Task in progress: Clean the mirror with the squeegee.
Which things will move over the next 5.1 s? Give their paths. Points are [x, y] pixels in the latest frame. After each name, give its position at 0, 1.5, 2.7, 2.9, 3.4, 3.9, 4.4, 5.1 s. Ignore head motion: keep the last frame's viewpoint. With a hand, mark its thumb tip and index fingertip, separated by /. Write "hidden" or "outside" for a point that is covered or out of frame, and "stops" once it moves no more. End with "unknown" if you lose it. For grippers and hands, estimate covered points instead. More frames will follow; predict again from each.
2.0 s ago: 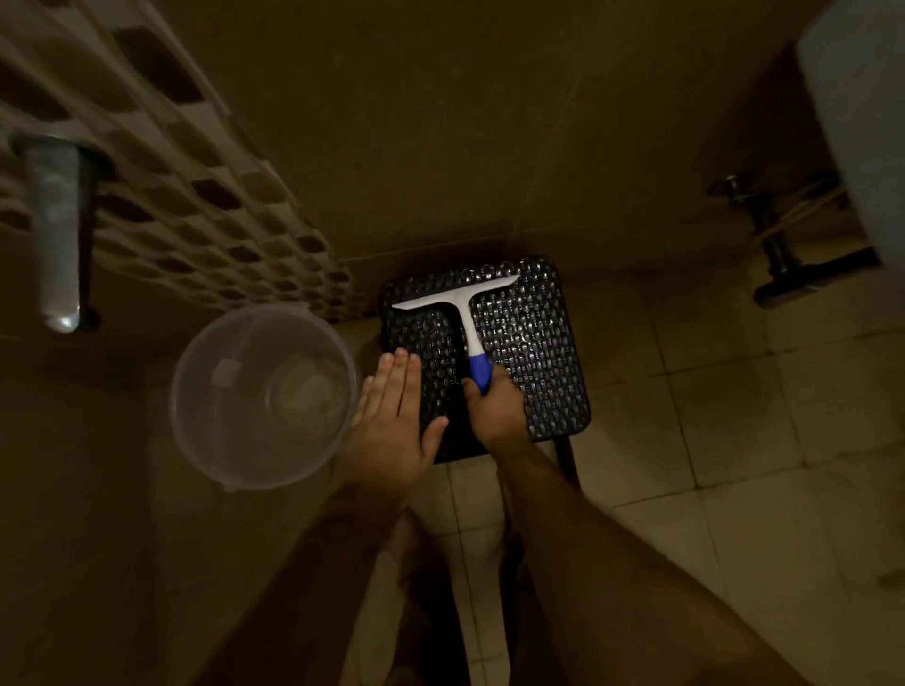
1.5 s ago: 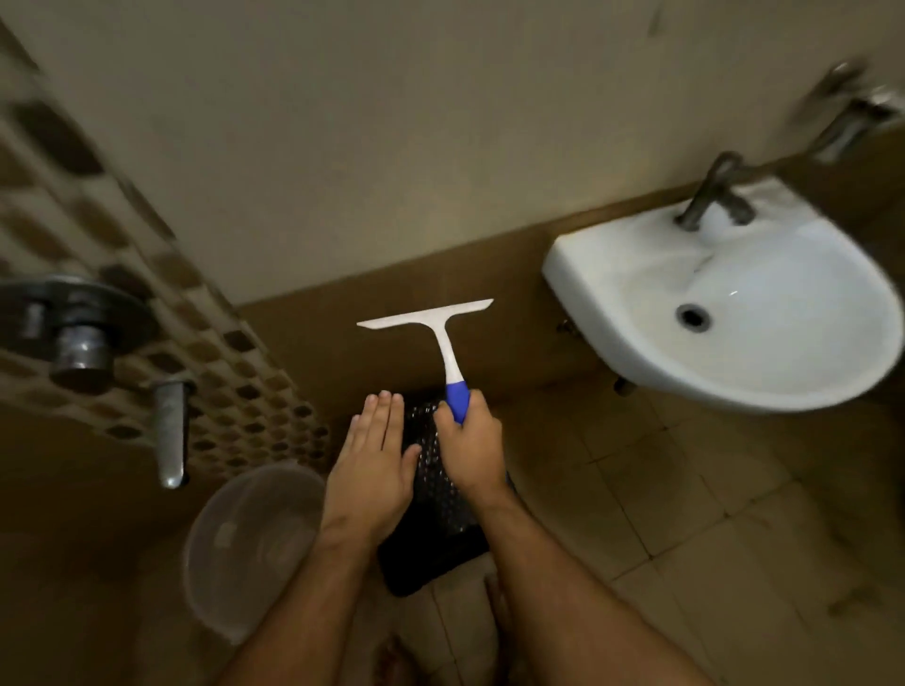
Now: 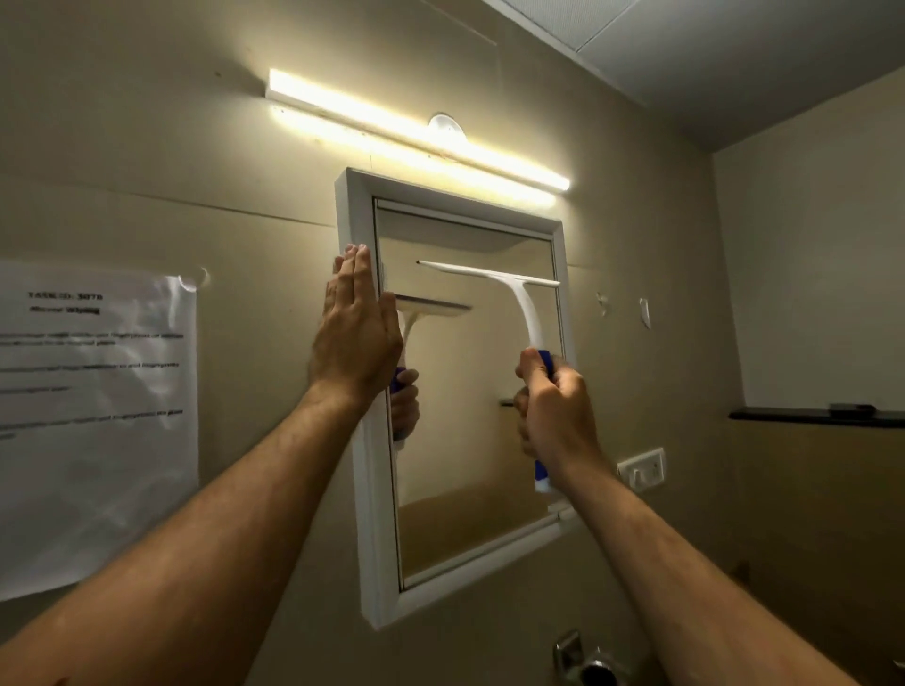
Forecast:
white squeegee with blue handle: [536, 332] [478, 291] [483, 302] [476, 248] [475, 254] [482, 301] [485, 321] [483, 276]
left hand: [387, 288]/[361, 245] [361, 257]/[352, 270] [360, 262]/[363, 282] stops
right hand: [531, 348]/[513, 369] [482, 302]/[465, 326] [483, 311]/[466, 335] [479, 258]/[462, 279] [477, 265]/[460, 287] [481, 311]/[466, 335] [486, 331]/[471, 356] [485, 286]/[466, 311]

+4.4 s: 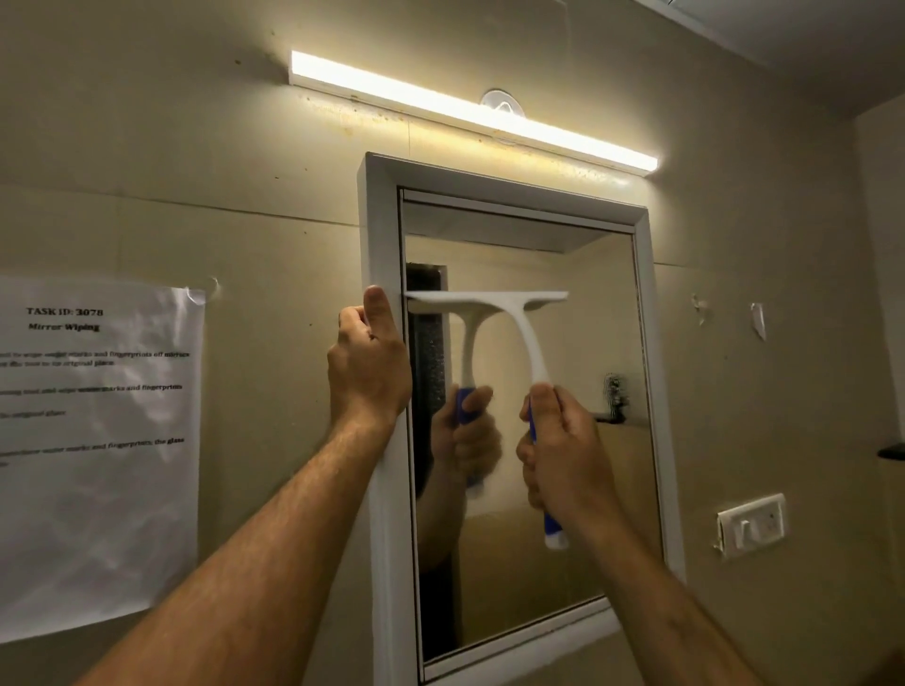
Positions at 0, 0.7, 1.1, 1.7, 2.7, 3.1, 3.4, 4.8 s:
white squeegee with blue handle: [537, 364] [534, 302] [530, 320] [526, 365] [539, 420] [545, 431] [540, 399] [558, 532]
left hand: [371, 287]/[380, 310] [371, 282]/[384, 309] [376, 293]/[386, 320] [370, 287]/[383, 316] [367, 280]/[381, 303] [370, 316]/[399, 368] [363, 316]/[393, 364] [367, 327]/[398, 367]
right hand: [538, 378]/[516, 411] [537, 315]/[512, 348] [541, 338]/[505, 378] [531, 385]/[499, 422] [546, 441]/[518, 488] [551, 452]/[521, 497] [549, 419]/[522, 464] [562, 561]/[535, 616]

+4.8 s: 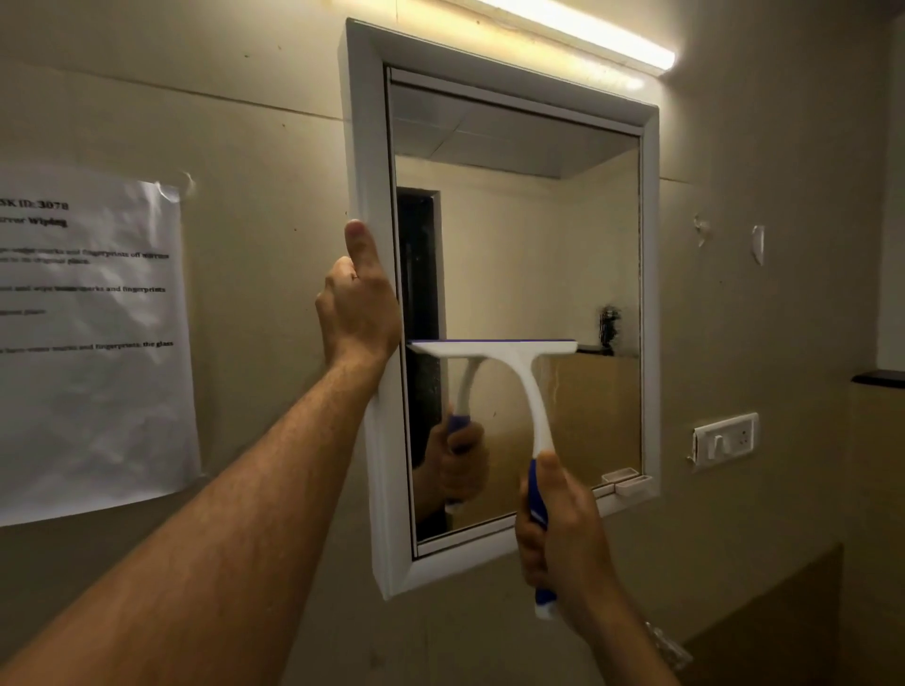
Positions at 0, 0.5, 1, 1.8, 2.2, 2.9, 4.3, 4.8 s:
white squeegee with blue handle: [542, 427] [541, 410] [530, 174] [520, 262] [525, 182] [530, 333] [535, 444] [535, 486]
left hand: [352, 222]/[386, 271] [355, 230]/[387, 285] [354, 227]/[390, 279] [351, 220]/[384, 262] [350, 217]/[383, 261] [349, 251]/[357, 250] [350, 298]/[383, 326] [336, 313]/[361, 309]
right hand: [544, 451]/[517, 499] [546, 434]/[518, 478] [541, 191]/[506, 244] [524, 279]/[495, 324] [531, 199]/[499, 248] [538, 354]/[509, 400] [539, 460]/[513, 504] [540, 516]/[515, 549]

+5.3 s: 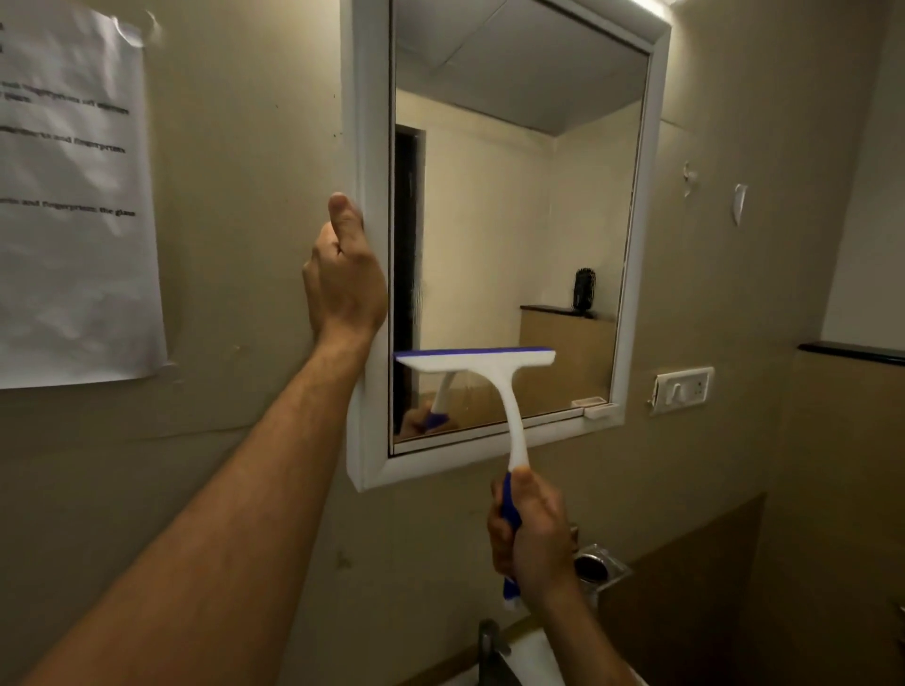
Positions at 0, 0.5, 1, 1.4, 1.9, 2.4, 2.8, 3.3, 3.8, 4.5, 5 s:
white squeegee with blue handle: [516, 440] [515, 408] [521, 411] [521, 384] [520, 406] [517, 462] [518, 514] [517, 505] [520, 525] [525, 357] [517, 370]
left hand: [330, 196]/[348, 203] [330, 189]/[360, 202] [362, 200]/[379, 243] [363, 255]/[372, 306] [357, 253]/[370, 303] [345, 263]/[373, 303] [350, 264]/[373, 302] [345, 256]/[376, 292] [353, 276]/[385, 303] [329, 85]/[352, 113] [333, 66]/[353, 92]
right hand: [521, 458]/[493, 497] [517, 436]/[488, 467] [523, 432]/[493, 468] [523, 405]/[492, 443] [522, 427]/[491, 468] [520, 481]/[495, 523] [520, 536]/[496, 580] [516, 527]/[497, 572] [520, 553]/[500, 597] [526, 375]/[500, 418] [515, 389]/[485, 435]

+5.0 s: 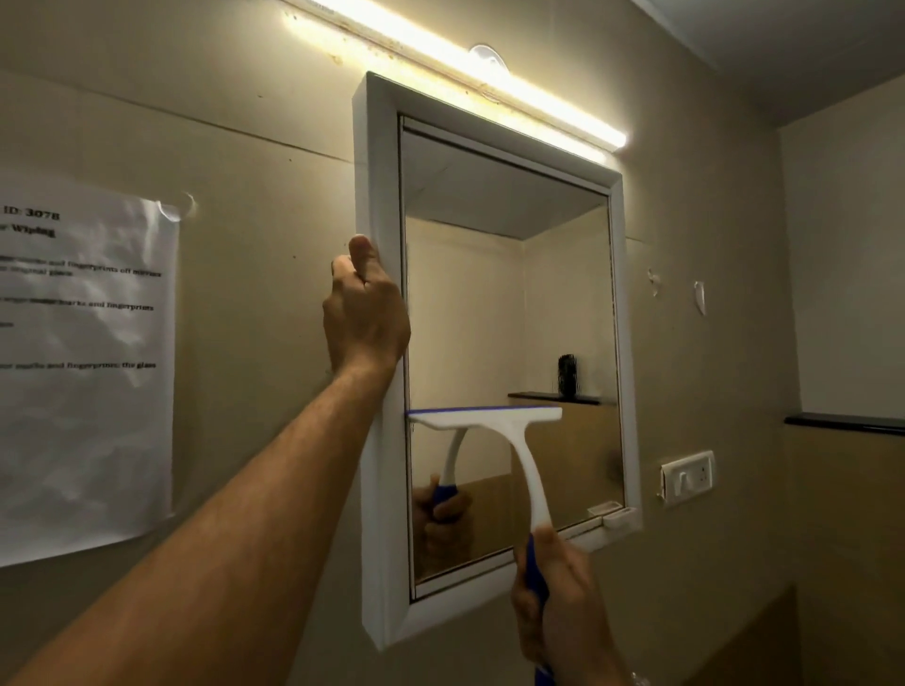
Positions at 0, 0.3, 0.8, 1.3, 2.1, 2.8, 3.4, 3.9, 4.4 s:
white squeegee with blue handle: [537, 499] [524, 367] [528, 245] [545, 239] [538, 362] [534, 402] [542, 419] [568, 334] [535, 343]
left hand: [352, 240]/[364, 252] [352, 254]/[365, 270] [374, 226]/[367, 239] [383, 224]/[385, 260] [379, 224]/[365, 243] [371, 232]/[364, 254] [377, 236]/[368, 251] [371, 247]/[348, 253] [366, 239]/[342, 242]
right hand: [539, 522]/[513, 576] [529, 380]/[500, 424] [530, 261]/[501, 301] [551, 252]/[520, 292] [542, 381]/[519, 422] [537, 423]/[519, 470] [549, 445]/[519, 492] [568, 347]/[539, 394] [533, 359]/[512, 391]

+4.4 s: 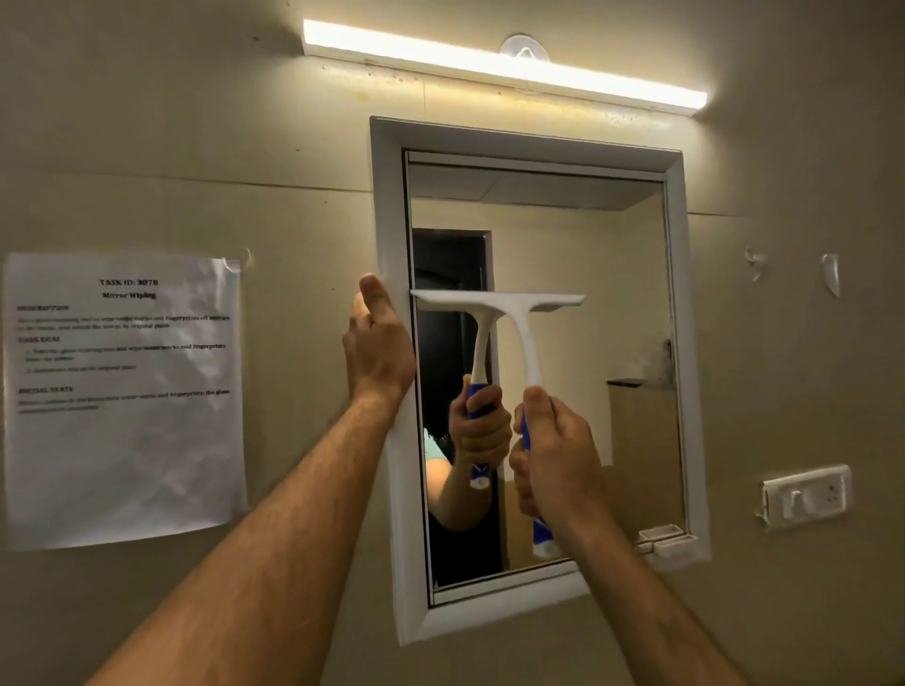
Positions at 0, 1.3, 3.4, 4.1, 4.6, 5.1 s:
white squeegee with blue handle: [533, 366] [579, 259] [618, 398] [620, 456] [650, 509] [639, 510]
left hand: [366, 276]/[361, 272] [369, 217]/[385, 263] [375, 216]/[383, 264] [381, 219]/[382, 254] [373, 316]/[413, 360] [364, 321]/[410, 342]
right hand: [532, 382]/[508, 416] [586, 270]/[564, 318] [619, 413]/[597, 458] [623, 471]/[607, 519] [659, 536]/[631, 574] [647, 539]/[617, 567]

